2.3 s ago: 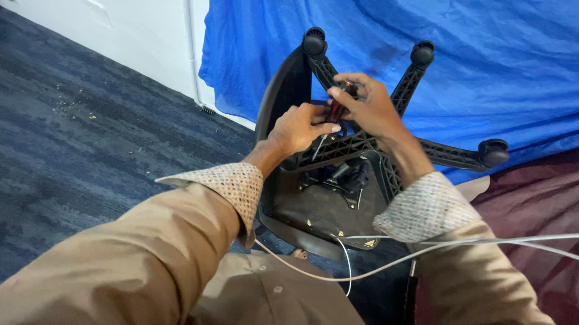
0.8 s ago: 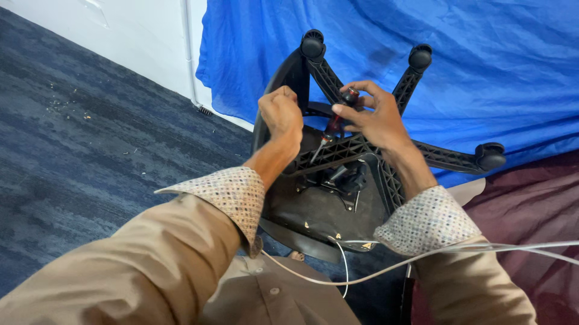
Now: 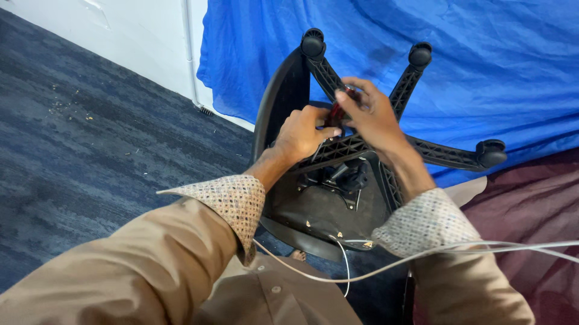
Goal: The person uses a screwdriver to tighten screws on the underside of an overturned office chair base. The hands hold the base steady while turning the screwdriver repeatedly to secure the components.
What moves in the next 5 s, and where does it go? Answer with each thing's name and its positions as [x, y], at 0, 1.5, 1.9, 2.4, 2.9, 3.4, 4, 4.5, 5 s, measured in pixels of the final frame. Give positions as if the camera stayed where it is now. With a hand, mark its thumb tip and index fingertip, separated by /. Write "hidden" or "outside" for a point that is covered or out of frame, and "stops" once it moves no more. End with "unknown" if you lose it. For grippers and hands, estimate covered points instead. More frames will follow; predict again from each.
left hand: [340, 131]/[332, 114] [339, 135]/[327, 121] [341, 139]/[325, 128] [338, 138]/[323, 122] [340, 139]/[326, 123] [341, 143]/[325, 125] [338, 135]/[325, 121] [333, 135]/[324, 117] [335, 135]/[327, 123]
right hand: [336, 98]/[341, 82] [332, 101]/[341, 98] [332, 114]/[341, 105] [329, 110]/[339, 101] [334, 110]/[341, 103] [337, 110]/[348, 89] [328, 107]/[345, 89] [337, 108]/[349, 90] [339, 109]/[345, 90]

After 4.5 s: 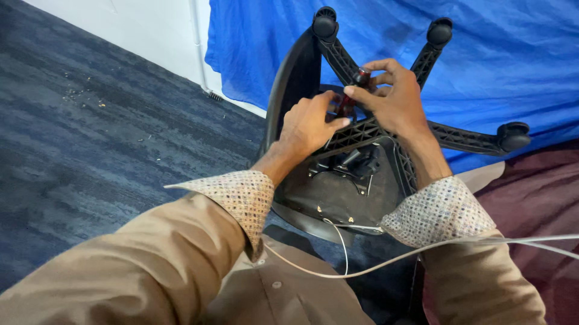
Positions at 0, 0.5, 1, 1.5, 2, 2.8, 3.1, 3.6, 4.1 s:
left hand: [346, 119]/[336, 100] [348, 119]/[339, 107] [347, 117]/[337, 102] [346, 115]/[335, 100] [349, 118]/[339, 107] [357, 128]/[341, 102] [352, 121]/[343, 108] stops
right hand: [350, 90]/[363, 71] [353, 92]/[359, 70] [357, 92]/[359, 66] [355, 95]/[350, 72] [348, 89]/[356, 70] [352, 94]/[366, 75] [354, 85]/[356, 65] [348, 92]/[356, 81] [340, 90]/[357, 77]

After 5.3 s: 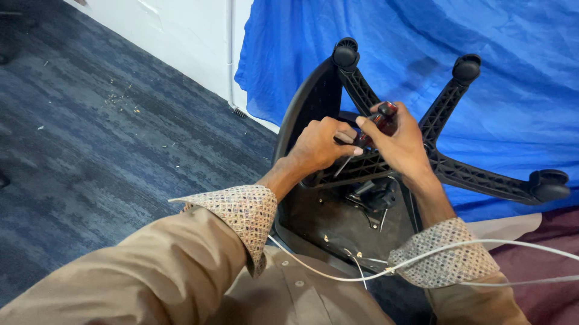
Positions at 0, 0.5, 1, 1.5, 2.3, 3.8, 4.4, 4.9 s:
red and black screwdriver: [365, 137] [363, 135] [360, 138] [363, 133] [362, 133] [398, 134] [392, 110] [378, 113]
left hand: [359, 153]/[349, 137] [363, 154]/[346, 142] [365, 157]/[343, 134] [362, 149]/[350, 128] [364, 147]/[352, 128] [342, 185]/[334, 163] [314, 159]/[327, 141] [319, 156]/[321, 146]
right hand: [360, 117]/[374, 107] [359, 120]/[375, 111] [357, 120]/[373, 119] [368, 122]/[373, 101] [358, 116]/[376, 109] [410, 110]/[414, 105] [406, 88]/[417, 80] [389, 89]/[401, 81]

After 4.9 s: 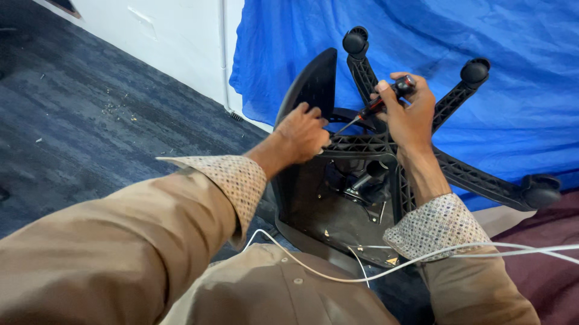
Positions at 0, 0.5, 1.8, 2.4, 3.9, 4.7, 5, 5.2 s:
red and black screwdriver: [371, 108] [375, 109] [361, 109] [363, 107] [351, 109] stops
left hand: [316, 152]/[318, 143] [328, 129]/[326, 128] [318, 60]/[353, 71] [355, 106]/[356, 90] [356, 119]/[348, 107] [357, 127]/[349, 114] [352, 121]/[349, 103] [357, 129]/[346, 114]
right hand: [381, 85]/[392, 77] [384, 85]/[395, 77] [371, 87]/[374, 72] [374, 80]/[372, 72] [354, 84]/[356, 76] [349, 98]/[359, 89] [360, 98]/[365, 73] [347, 99]/[360, 83]

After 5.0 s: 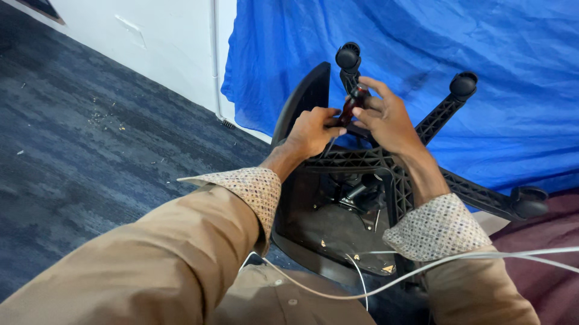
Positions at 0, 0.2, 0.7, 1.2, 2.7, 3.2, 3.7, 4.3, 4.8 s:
right hand: [354, 108]/[359, 85] [342, 109]/[353, 94] [347, 109]/[354, 96] [343, 107]/[348, 90] [345, 98]/[349, 83] [342, 92]/[350, 87] [345, 96]/[357, 94] [341, 95]/[351, 90] [344, 100]/[350, 97]

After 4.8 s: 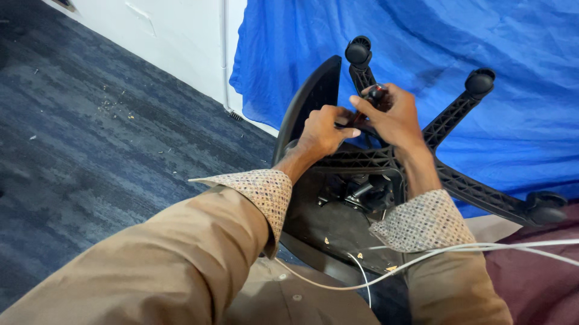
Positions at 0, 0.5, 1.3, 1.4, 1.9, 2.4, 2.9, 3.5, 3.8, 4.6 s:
right hand: [357, 98]/[363, 95] [358, 98]/[366, 94] [361, 104]/[366, 87] [353, 104]/[364, 93] [357, 103]/[364, 93] [364, 101]/[370, 85] [369, 100]/[371, 83] [363, 100]/[373, 86] [354, 99]/[374, 96] [359, 102]/[372, 83]

